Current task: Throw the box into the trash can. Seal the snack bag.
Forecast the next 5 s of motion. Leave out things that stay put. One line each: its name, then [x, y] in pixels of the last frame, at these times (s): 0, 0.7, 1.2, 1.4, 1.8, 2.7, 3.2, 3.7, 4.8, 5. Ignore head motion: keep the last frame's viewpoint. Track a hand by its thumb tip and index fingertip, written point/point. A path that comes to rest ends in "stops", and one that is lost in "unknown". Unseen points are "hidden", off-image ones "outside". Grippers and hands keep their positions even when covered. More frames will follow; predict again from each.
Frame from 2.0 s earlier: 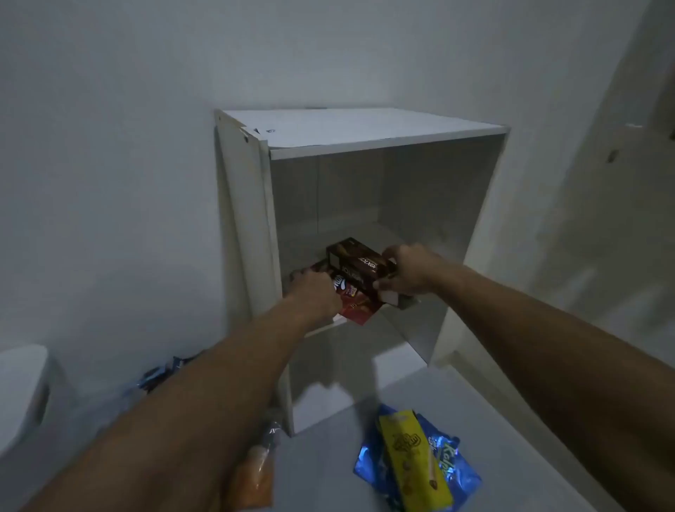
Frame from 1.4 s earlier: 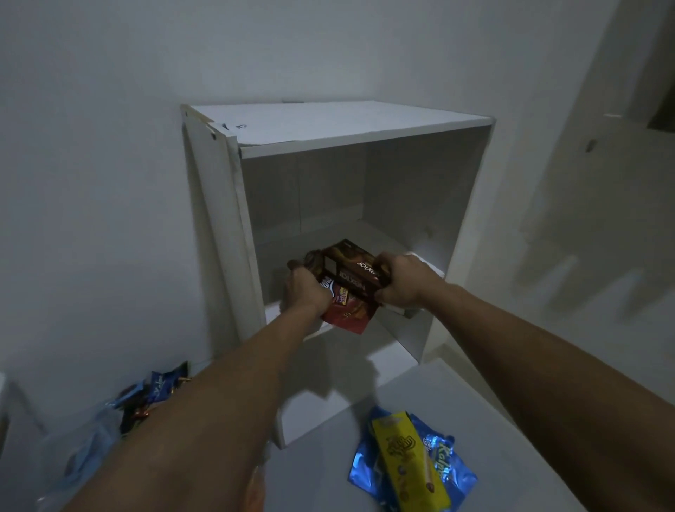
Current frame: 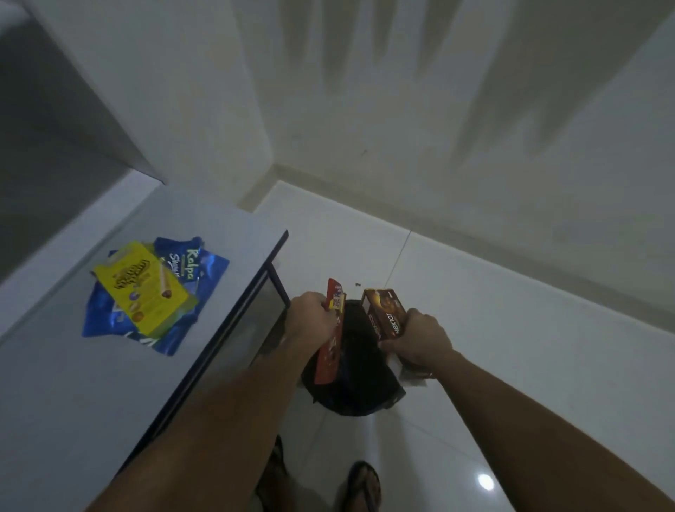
brown snack box: [390, 325] [348, 365] [348, 365] [348, 365] [348, 365] [348, 365] [348, 365] hidden hidden hidden
yellow snack box: [145, 287] [145, 287] [145, 287] [145, 287] [133, 285] [312, 253] [372, 333] [358, 352] [327, 416] [327, 416]
blue snack wrappers: [169, 293] [169, 293] [169, 293] [169, 293] [160, 295] [264, 285] [332, 333] [339, 354] [312, 394] [312, 394]
left hand: [336, 309]/[331, 315] [317, 283]/[293, 276] [145, 280]/[131, 285] [83, 293]/[89, 292] [94, 309]/[84, 306] [238, 296]/[240, 280] [318, 332]/[317, 322] [331, 350]/[322, 335] outside outside
right hand: [375, 346]/[401, 325] [358, 293]/[379, 286] [210, 274]/[236, 255] [160, 289]/[188, 270] [134, 306]/[176, 285] [321, 281]/[338, 278] [370, 351]/[386, 351] [366, 359]/[378, 367] [38, 352]/[90, 308] outside

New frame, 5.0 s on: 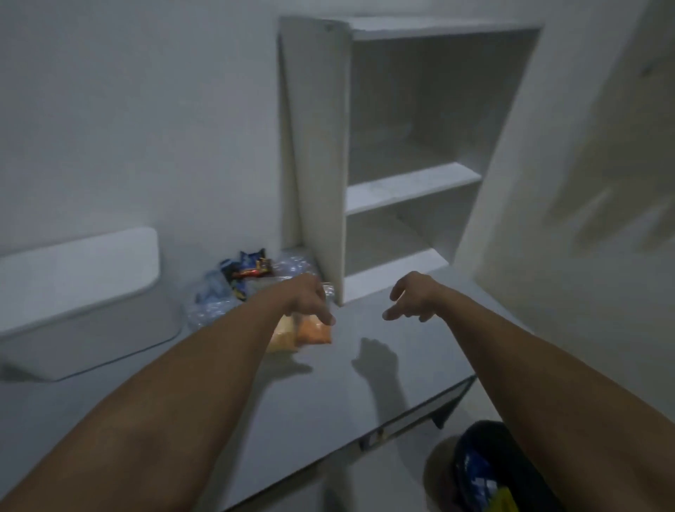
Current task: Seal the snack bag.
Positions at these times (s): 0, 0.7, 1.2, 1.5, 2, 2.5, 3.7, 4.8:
zip bag of brown snacks with black sticker: [218, 338] [218, 338] [218, 336] [218, 337] [202, 340] [200, 346] [185, 321] [170, 306]
left hand: [334, 323]/[325, 303] [186, 329]/[169, 323] [197, 321]/[193, 321] [198, 324]/[191, 319] [186, 328]/[185, 314] [175, 331]/[178, 327] [155, 301]/[155, 297] [151, 281]/[149, 278]
right hand: [383, 318]/[395, 305] [222, 312]/[233, 299] [228, 307]/[230, 299] [228, 311]/[233, 304] [217, 310]/[216, 314] [209, 321]/[211, 323] [198, 289]/[198, 291] [167, 275]/[168, 275]

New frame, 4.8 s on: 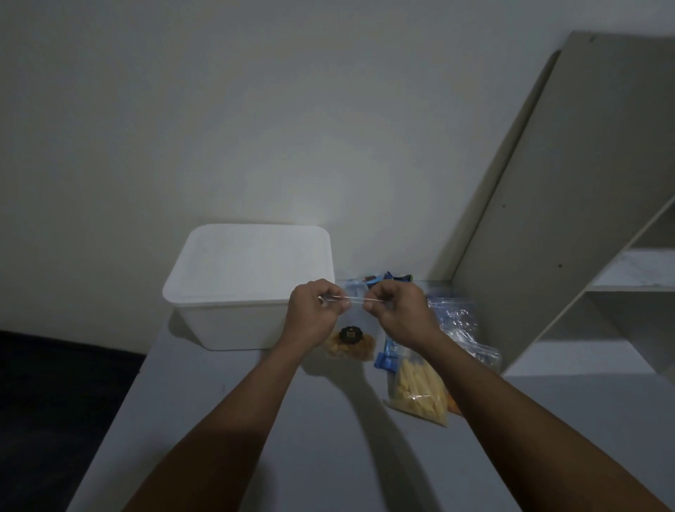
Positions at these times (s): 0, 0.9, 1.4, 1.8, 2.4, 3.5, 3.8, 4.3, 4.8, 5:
zip bag of brown snacks with black sticker: [351, 331] [359, 334] [349, 329] [345, 325] [350, 331] [352, 343] [351, 339] [348, 340] [343, 344] [335, 357]
left hand: [348, 302]/[347, 299] [354, 303]/[355, 301] [338, 297]/[338, 297] [333, 288]/[320, 289] [347, 298]/[348, 302] [328, 304]/[334, 300] [330, 303]/[334, 299] [338, 307]/[339, 306] [326, 320]/[323, 316] [316, 337]/[314, 334]
right hand: [365, 302]/[366, 302] [362, 301]/[362, 303] [368, 312]/[373, 310] [368, 306]/[371, 303] [368, 313]/[371, 305] [368, 311]/[365, 316] [376, 311]/[370, 299] [374, 310]/[374, 297] [372, 314]/[370, 306] [362, 330]/[359, 319]

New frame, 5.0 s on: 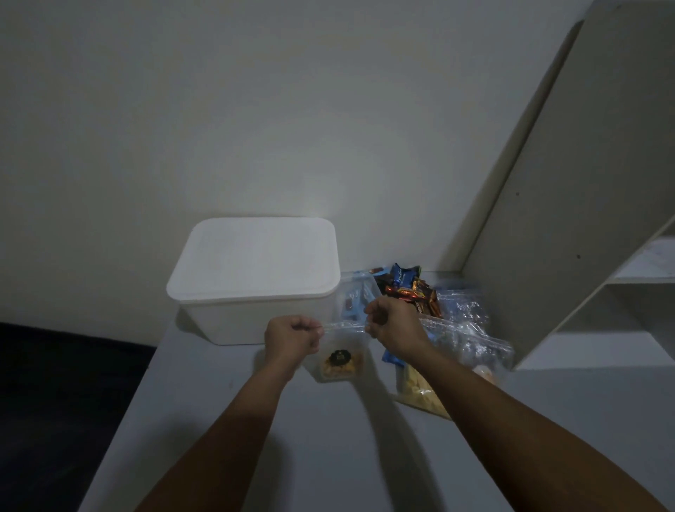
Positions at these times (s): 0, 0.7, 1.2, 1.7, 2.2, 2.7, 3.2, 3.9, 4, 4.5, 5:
zip bag of brown snacks with black sticker: [342, 353] [332, 339] [339, 337] stops
zip bag of yellow stick snacks: [425, 380] [425, 380] [431, 365] [440, 372] [440, 368] [444, 362] [440, 366] [447, 361] [446, 357] [460, 346] [469, 339]
left hand: [322, 333]/[319, 331] [308, 329]/[294, 322] [416, 363]/[407, 354] [438, 363]/[421, 347] [422, 350]/[417, 353] [422, 324]/[422, 342] [418, 342]/[408, 342] [419, 337]/[418, 330] [419, 330]/[417, 329] [436, 310]/[436, 308] [445, 304]/[449, 300]
right hand: [368, 326]/[365, 314] [369, 320]/[370, 308] [446, 351]/[455, 361] [452, 356]/[450, 358] [451, 355]/[450, 352] [442, 365]/[448, 353] [446, 355]/[445, 355] [457, 331]/[450, 334] [459, 325]/[455, 332] [467, 315]/[467, 315] [468, 306]/[481, 307]

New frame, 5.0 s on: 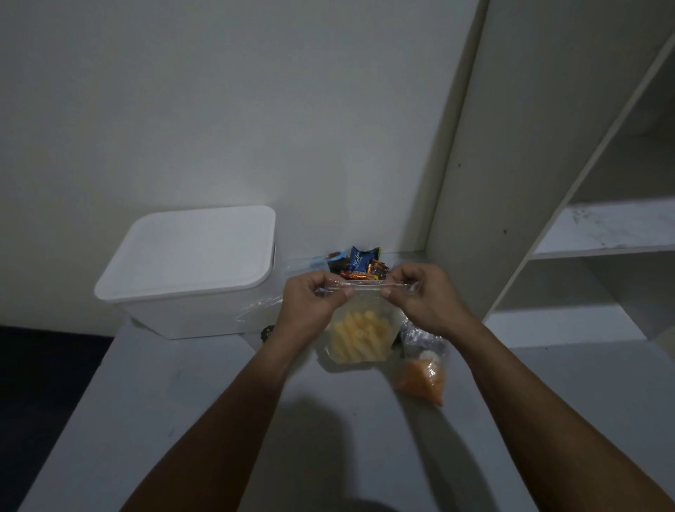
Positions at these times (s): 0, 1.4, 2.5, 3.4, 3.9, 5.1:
zip bag of yellow stick snacks: [361, 328] [356, 323] [355, 319] [349, 313] [358, 299] [339, 332]
left hand: [352, 291]/[352, 287] [360, 279]/[363, 276] [364, 279]/[360, 272] [330, 259]/[335, 262] [341, 261]/[338, 286] [306, 301]/[302, 283]
right hand: [380, 291]/[387, 293] [363, 281]/[366, 281] [385, 279]/[382, 279] [391, 282]/[393, 276] [377, 283]/[378, 275] [359, 291]/[363, 302]

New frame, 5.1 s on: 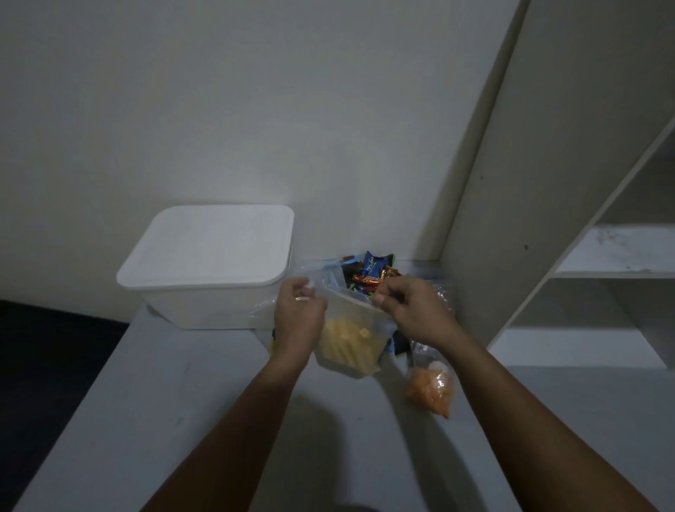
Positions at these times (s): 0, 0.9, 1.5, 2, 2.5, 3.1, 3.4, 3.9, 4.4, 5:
zip bag of yellow stick snacks: [351, 336] [291, 341] stops
zip bag of orange snacks: [431, 379] [431, 379] [431, 379] [433, 374] [401, 363] [399, 362] [393, 353] [381, 337] stops
left hand: [321, 302]/[318, 285] [256, 330]/[262, 330] [349, 311]/[347, 303] [431, 372]/[436, 361] [390, 328]/[387, 336] [379, 355]/[380, 334] [375, 340]/[384, 324] [377, 310]/[374, 310] [381, 303]/[383, 299] [382, 303]/[383, 298]
right hand: [374, 296]/[378, 308] [313, 305]/[308, 299] [405, 317]/[405, 316] [442, 358]/[449, 354] [416, 369]/[420, 357] [418, 344]/[414, 350] [414, 336]/[414, 347] [403, 319]/[406, 320] [402, 311]/[407, 310] [403, 309]/[408, 308]

